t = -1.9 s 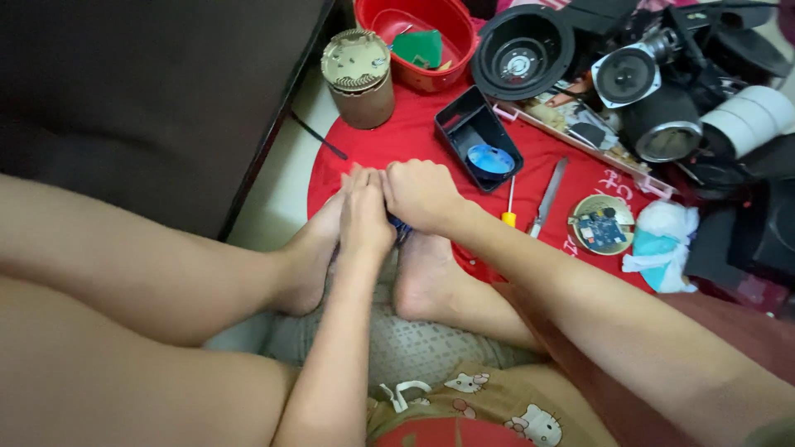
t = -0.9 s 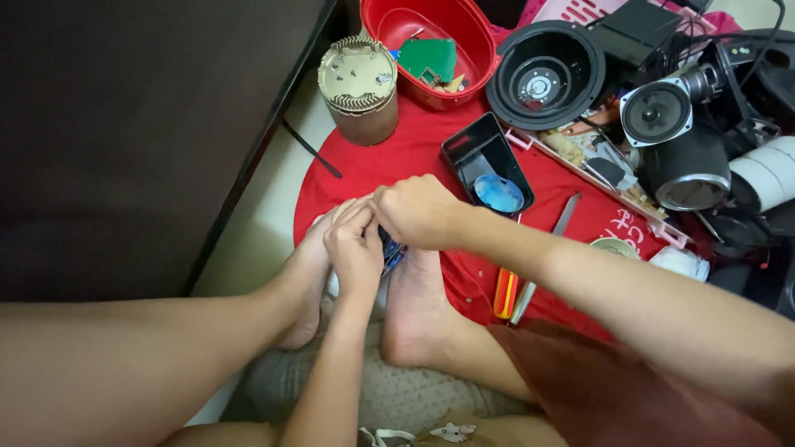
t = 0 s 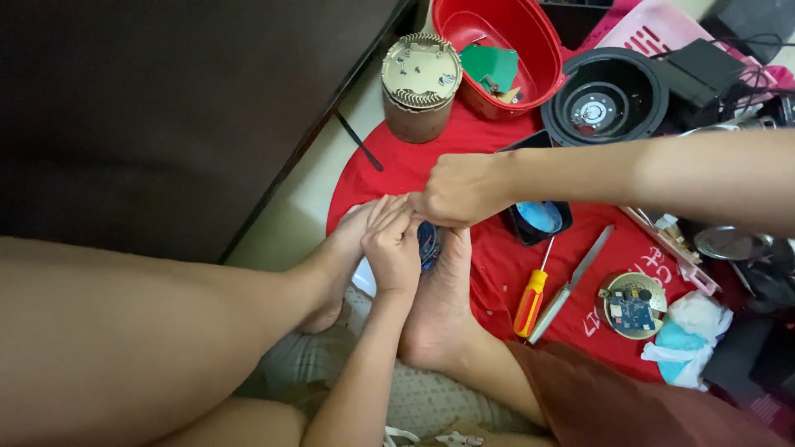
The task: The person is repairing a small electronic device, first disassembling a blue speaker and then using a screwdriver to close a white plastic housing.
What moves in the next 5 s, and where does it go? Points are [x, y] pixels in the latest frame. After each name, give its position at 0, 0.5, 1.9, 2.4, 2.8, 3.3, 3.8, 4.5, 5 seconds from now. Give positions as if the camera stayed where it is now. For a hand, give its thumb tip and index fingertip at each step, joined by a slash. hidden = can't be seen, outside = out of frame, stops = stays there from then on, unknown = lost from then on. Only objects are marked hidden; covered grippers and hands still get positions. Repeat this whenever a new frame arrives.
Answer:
blue cylindrical mini speaker with wired circuit board: [425, 243] hidden hidden [422, 251] [418, 239] [415, 235] [401, 230] [418, 232] [401, 227]
left hand: [425, 211]/[423, 206] [427, 204]/[430, 201] [417, 207]/[417, 188] [401, 212]/[417, 207] [409, 201]/[415, 211] [413, 202]/[412, 208] [413, 194]/[421, 202] [411, 198]/[406, 205] [414, 198]/[420, 211]
right hand: [428, 217]/[450, 207] [416, 197]/[433, 219] [409, 190]/[422, 208] [412, 208]/[425, 204] [406, 208]/[418, 197] [407, 206]/[418, 193] [405, 194]/[420, 210] [407, 206]/[421, 195] [403, 196]/[427, 210]

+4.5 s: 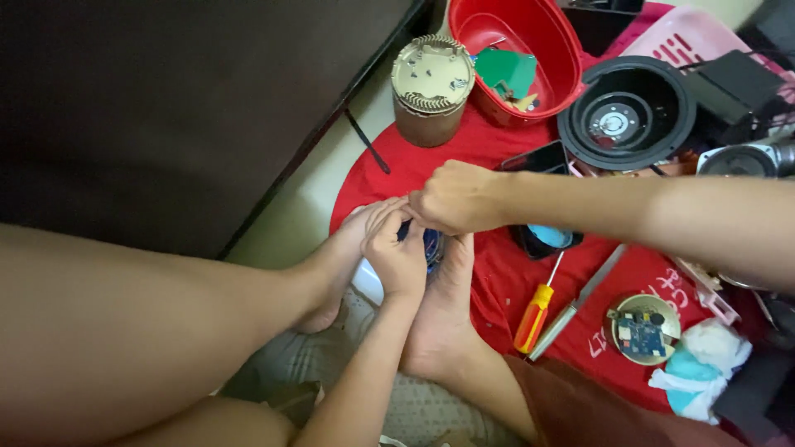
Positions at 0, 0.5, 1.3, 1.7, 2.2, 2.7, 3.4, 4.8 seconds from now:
blue cylindrical mini speaker with wired circuit board: [430, 246] [413, 241] [425, 261] [425, 257] [426, 267] [426, 265] [424, 258] outside
small black precision screwdriver: hidden hidden hidden hidden hidden hidden [490, 213] outside
left hand: [426, 210]/[420, 217] [429, 211]/[434, 226] [417, 219]/[426, 224] [420, 213]/[424, 218] [432, 220]/[441, 216] [423, 221]/[429, 225] [461, 250]/[433, 208] outside
right hand: [421, 216]/[436, 206] [418, 206]/[441, 222] [420, 222]/[433, 216] [417, 219]/[438, 211] [430, 204]/[447, 221] [426, 221]/[436, 212] [488, 216]/[505, 218] outside

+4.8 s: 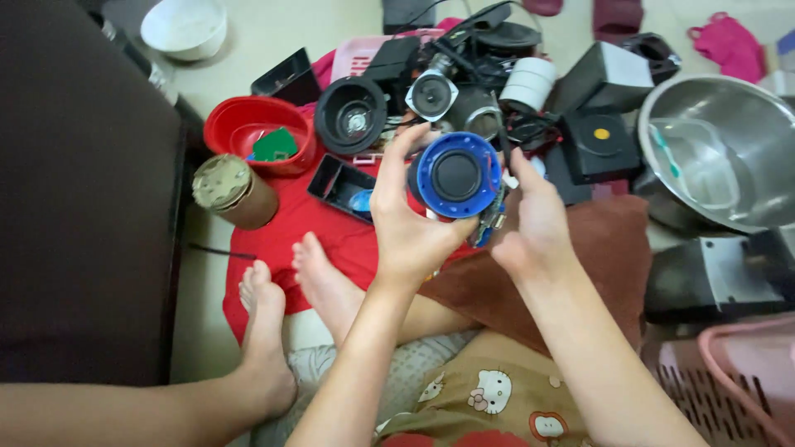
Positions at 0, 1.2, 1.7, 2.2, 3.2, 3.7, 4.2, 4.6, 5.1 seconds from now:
blue cylindrical mini speaker with wired circuit board: [457, 175] [497, 162] [482, 175] [483, 176] [457, 216] [457, 220] [419, 213] [415, 217] [326, 251]
small black precision screwdriver: [504, 143] [556, 139] [539, 149] [531, 153] [507, 187] [477, 173] [453, 205] [462, 209] hidden
left hand: [477, 200]/[432, 125] [532, 192]/[492, 115] [505, 204]/[472, 127] [503, 206]/[476, 131] [446, 187]/[443, 173] [463, 183]/[459, 208] [391, 171]/[396, 192] [399, 176]/[390, 199] [312, 214]/[318, 254]
right hand: [519, 147]/[501, 161] [575, 136]/[548, 152] [551, 151]/[527, 165] [544, 151]/[522, 160] [520, 191]/[505, 204] [494, 183]/[490, 194] [467, 211]/[463, 230] [451, 207]/[458, 219] [337, 226]/[350, 229]

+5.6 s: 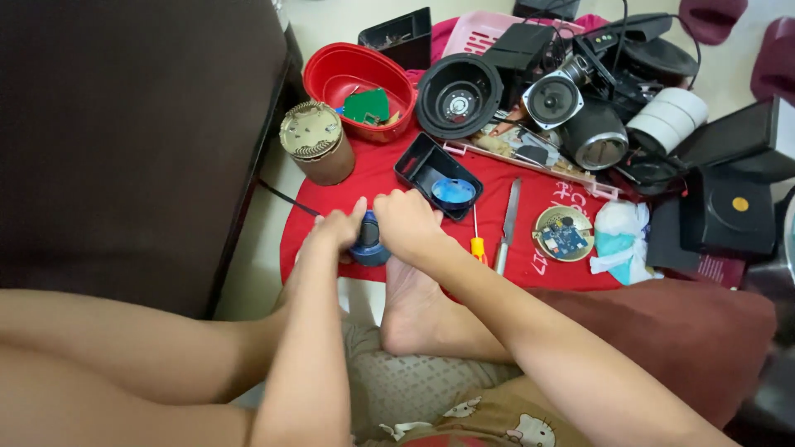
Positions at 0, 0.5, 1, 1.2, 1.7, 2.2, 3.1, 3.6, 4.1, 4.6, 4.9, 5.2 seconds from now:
blue cylindrical mini speaker with wired circuit board: [368, 238] [347, 239] [353, 233] [353, 233] [353, 233] [350, 229] [349, 232] [341, 231] [327, 232] [326, 237] stops
left hand: [375, 197]/[341, 224] [340, 221]/[331, 223] [282, 229]/[261, 205] [310, 208]/[296, 181] [319, 207]/[310, 208] [325, 231]/[343, 220] [364, 241]/[367, 227] [367, 230]/[372, 222] [352, 220]/[368, 229] [352, 223]/[360, 227] stops
right hand: [391, 226]/[391, 214] [373, 224]/[372, 226] [379, 224]/[381, 223] [379, 222]/[383, 223] [367, 209]/[389, 217] [368, 216]/[379, 219] [355, 224]/[373, 220] [359, 221]/[378, 227] [361, 232]/[375, 228] [355, 232]/[373, 222] stops

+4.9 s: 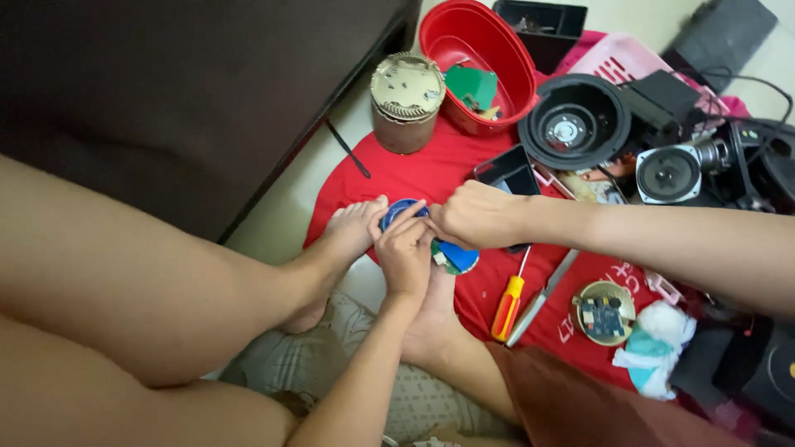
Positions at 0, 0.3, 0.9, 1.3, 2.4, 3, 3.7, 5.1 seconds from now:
blue cylindrical mini speaker with wired circuit board: [405, 220] [403, 219] [402, 216] [424, 213] [420, 210] [404, 209] [405, 214] [412, 199]
left hand: [438, 217]/[443, 228] [442, 219]/[443, 227] [434, 222]/[441, 230] [453, 214]/[465, 219] [435, 212]/[449, 227] [427, 208]/[435, 233] [440, 221]/[443, 225] [429, 199]/[439, 207]
right hand: [436, 229]/[456, 222] [437, 225]/[457, 222] [434, 225]/[454, 219] [440, 210]/[454, 234] [438, 206]/[454, 224] [429, 221]/[447, 217] [426, 216]/[449, 228] [436, 218]/[445, 214]

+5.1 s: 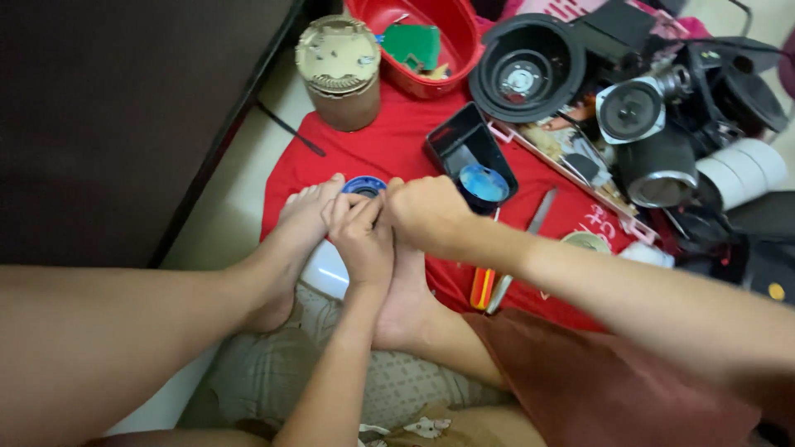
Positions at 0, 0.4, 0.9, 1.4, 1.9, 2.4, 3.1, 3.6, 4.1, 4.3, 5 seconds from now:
blue cylindrical mini speaker with wired circuit board: [364, 195] [371, 209] [370, 199] [405, 219] [593, 291] [649, 313] [528, 229] [494, 158] [497, 165] [521, 169] [614, 114]
small black precision screwdriver: hidden hidden [509, 264] [514, 281] stops
black rectangular plastic tray: [472, 158] [472, 158] [472, 158] [472, 158] [472, 158] [472, 158] [472, 158] [470, 161] [474, 155] [491, 153] [594, 111]
left hand: [384, 191]/[397, 197] [406, 199]/[395, 189] [372, 239]/[363, 168] [408, 254]/[399, 209] [573, 302]/[569, 238] [605, 277]/[611, 239] [428, 235]/[430, 229] [419, 228]/[417, 227] stops
right hand: [398, 207]/[407, 201] [411, 196]/[423, 193] [515, 296]/[547, 263] [468, 230]/[474, 235] [566, 337]/[701, 307] [741, 335]/[666, 292] [497, 220]/[523, 199] [471, 177]/[506, 131] [459, 197]/[521, 149] [465, 187]/[545, 152] [569, 131]/[652, 109]

